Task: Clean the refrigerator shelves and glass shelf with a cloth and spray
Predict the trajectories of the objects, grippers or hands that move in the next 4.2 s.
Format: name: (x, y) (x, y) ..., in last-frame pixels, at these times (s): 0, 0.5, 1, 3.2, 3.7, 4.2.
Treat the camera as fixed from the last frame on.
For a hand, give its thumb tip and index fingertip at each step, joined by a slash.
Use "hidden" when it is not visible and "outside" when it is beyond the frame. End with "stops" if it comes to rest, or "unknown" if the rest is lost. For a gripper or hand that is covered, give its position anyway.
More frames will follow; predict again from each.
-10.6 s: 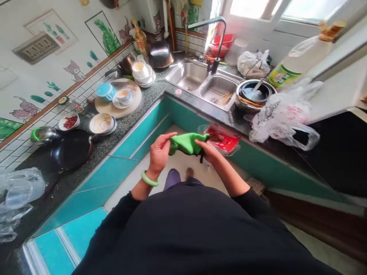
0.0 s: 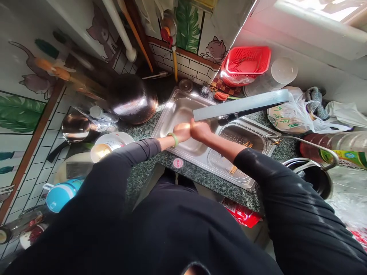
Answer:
green and dark cleaning cloth: hidden hidden (196, 124) (195, 126) (196, 127) (187, 121)
right hand: (190, 130)/(190, 124) (187, 122)/(187, 121) (194, 129)/(196, 120) (196, 131)/(200, 124) (209, 116)/(211, 123) (205, 126)/(205, 124)

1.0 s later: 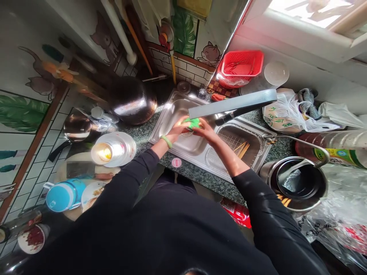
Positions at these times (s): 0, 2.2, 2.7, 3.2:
green and dark cleaning cloth: (193, 124) (193, 126) (194, 127) (185, 121)
right hand: (192, 128)/(193, 120) (194, 131)/(197, 124) (206, 116)/(208, 123) (203, 126)/(203, 124)

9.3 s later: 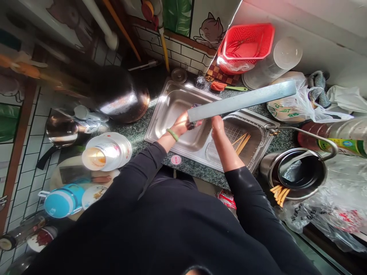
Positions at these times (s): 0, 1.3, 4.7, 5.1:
green and dark cleaning cloth: (193, 124) (186, 121) hidden hidden
left hand: (194, 108)/(193, 106) (184, 110)/(179, 109) (192, 129)/(195, 126) (187, 125)/(189, 120)
right hand: (210, 112)/(209, 114) (180, 125)/(184, 125) (181, 145)/(190, 140) (187, 129)/(185, 125)

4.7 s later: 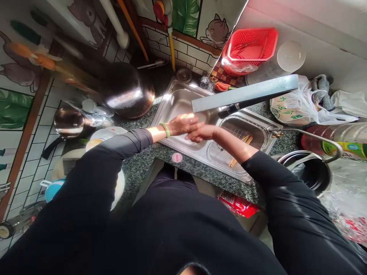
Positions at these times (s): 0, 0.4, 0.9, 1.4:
left hand: (194, 127)/(198, 124) (189, 123)/(192, 118) (191, 126)/(191, 125) (198, 123)/(192, 124)
right hand: (183, 141)/(192, 136) (190, 127)/(188, 123) (191, 117)/(189, 115) (189, 122)/(189, 120)

